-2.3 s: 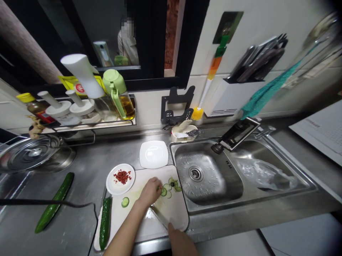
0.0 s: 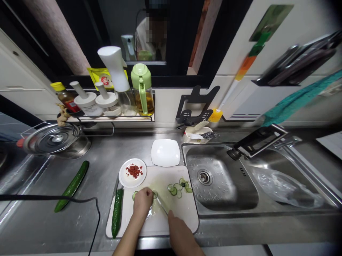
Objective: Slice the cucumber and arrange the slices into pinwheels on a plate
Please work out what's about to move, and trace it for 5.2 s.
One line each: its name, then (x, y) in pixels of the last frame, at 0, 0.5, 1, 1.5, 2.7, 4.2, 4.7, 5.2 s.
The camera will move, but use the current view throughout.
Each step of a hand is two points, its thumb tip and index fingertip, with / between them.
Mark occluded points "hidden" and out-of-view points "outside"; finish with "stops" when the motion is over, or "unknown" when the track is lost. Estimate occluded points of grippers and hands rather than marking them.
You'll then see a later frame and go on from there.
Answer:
kitchen knife: (162, 204) (167, 211) (167, 212) (167, 211) (171, 216) (169, 214) (170, 212) (170, 210)
cucumber slice: (154, 195) (155, 194) (138, 195) (135, 195) stops
cucumber slice: (174, 191) (174, 191) (174, 191) (174, 191) (174, 191) (170, 190) (159, 193) (157, 197)
left hand: (150, 192)/(152, 196) (151, 194)/(153, 197) (136, 196)/(137, 197) (131, 197)/(132, 194) (169, 190)/(170, 188) (170, 190)/(169, 191) (158, 193)/(158, 195) (153, 196)/(154, 199)
right hand: (179, 230)/(169, 212) (188, 243)/(176, 221) stops

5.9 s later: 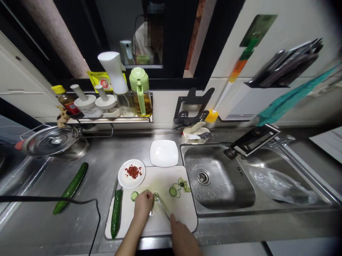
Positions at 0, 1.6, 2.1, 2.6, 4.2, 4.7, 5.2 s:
kitchen knife: (164, 206) (168, 214) (168, 214) (171, 219) (168, 213) (164, 204) (163, 204)
cucumber slice: (156, 196) (135, 195) stops
cucumber slice: (173, 191) (173, 191) (173, 191) (173, 191) (156, 194) stops
left hand: (150, 195)/(152, 199) (130, 198)/(133, 199) (133, 195)/(135, 196) (170, 193)/(170, 191) (151, 193)/(153, 197) stops
right hand: (178, 239)/(171, 217) (191, 249)/(177, 225) (189, 246)/(178, 224) (181, 248)/(176, 228) (182, 243)/(177, 225) (183, 230)/(171, 211) (180, 227)/(170, 211)

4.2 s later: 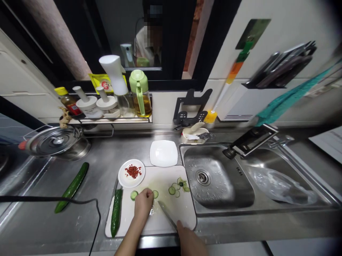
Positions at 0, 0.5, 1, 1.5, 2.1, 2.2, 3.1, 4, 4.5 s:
kitchen knife: (167, 213) (164, 203) (162, 203) (162, 205) (167, 210) (166, 210) (166, 210) (170, 215) (168, 212)
cucumber slice: (156, 193) (155, 194) (155, 193) (155, 194) (152, 194) (144, 194) (135, 194) stops
cucumber slice: (172, 191) (172, 191) (172, 191) (172, 191) (172, 191) (172, 191) (172, 191) (173, 190) (165, 189)
left hand: (151, 193)/(152, 196) (150, 192)/(152, 196) (150, 192)/(152, 196) (150, 192)/(152, 196) (147, 194)/(149, 196) (141, 194)/(143, 197) (132, 195)/(134, 196) (170, 190)/(171, 189) (161, 189)/(162, 191)
right hand: (181, 242)/(176, 224) (181, 229)/(170, 210) (179, 226)/(169, 210) (180, 231)/(170, 212) (188, 240)/(175, 218) (185, 239)/(174, 218) (189, 241)/(176, 219) (185, 239)/(176, 220) (186, 239)/(176, 219)

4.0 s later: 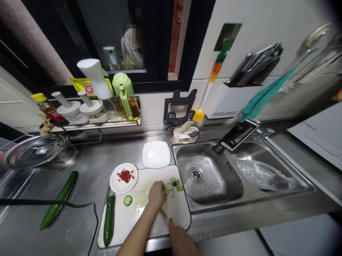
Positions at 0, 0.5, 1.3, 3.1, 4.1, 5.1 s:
kitchen knife: (165, 215) (162, 213) (157, 209) hidden (159, 215) (177, 183)
cucumber slice: (166, 191) (158, 190) (148, 196) (140, 196) (128, 199) (128, 199)
left hand: (163, 191)/(164, 189) (154, 190)/(156, 192) (144, 195)/(146, 199) (136, 197)/(139, 199) (135, 204)/(137, 203) (141, 209)/(144, 207)

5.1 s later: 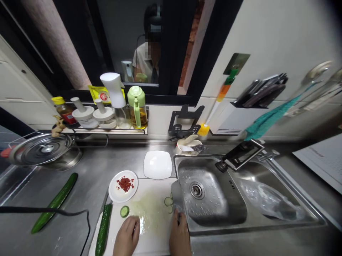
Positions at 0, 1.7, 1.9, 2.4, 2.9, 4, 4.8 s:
white square plate: (158, 164) (158, 163) (158, 167) (156, 203) (153, 207) stops
cucumber slice: (125, 211) (125, 211) (125, 211) (125, 211) (125, 211) (124, 209) (135, 211)
left hand: (137, 223)/(140, 221) (149, 173)/(145, 170) (147, 177)/(144, 174) (140, 219)/(138, 210) (139, 224)/(137, 216) (121, 211)/(122, 208) (133, 209)/(131, 213)
right hand: (180, 228)/(175, 210) (175, 170)/(171, 168) (175, 174)/(172, 172) (177, 211)/(172, 205) (174, 215)/(171, 209) (174, 217)/(173, 206) (167, 213)/(163, 204)

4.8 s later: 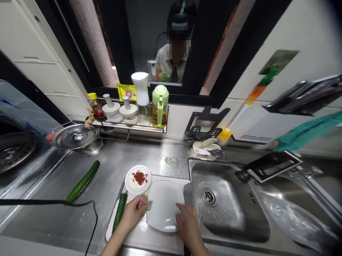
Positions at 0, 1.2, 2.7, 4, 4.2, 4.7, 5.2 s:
cucumber slice: (149, 206) (167, 210) (166, 187) stops
left hand: (148, 203)/(145, 207) (167, 203)/(164, 202) (162, 184)/(165, 184) (163, 185)/(165, 183) (156, 188)/(158, 186) (137, 204)/(137, 201) (136, 205)/(137, 202)
right hand: (180, 215)/(175, 204) (172, 211)/(170, 213) (171, 191)/(169, 192) (172, 205)/(167, 195) (173, 207)/(169, 198) (175, 221)/(170, 213) (174, 226)/(169, 218)

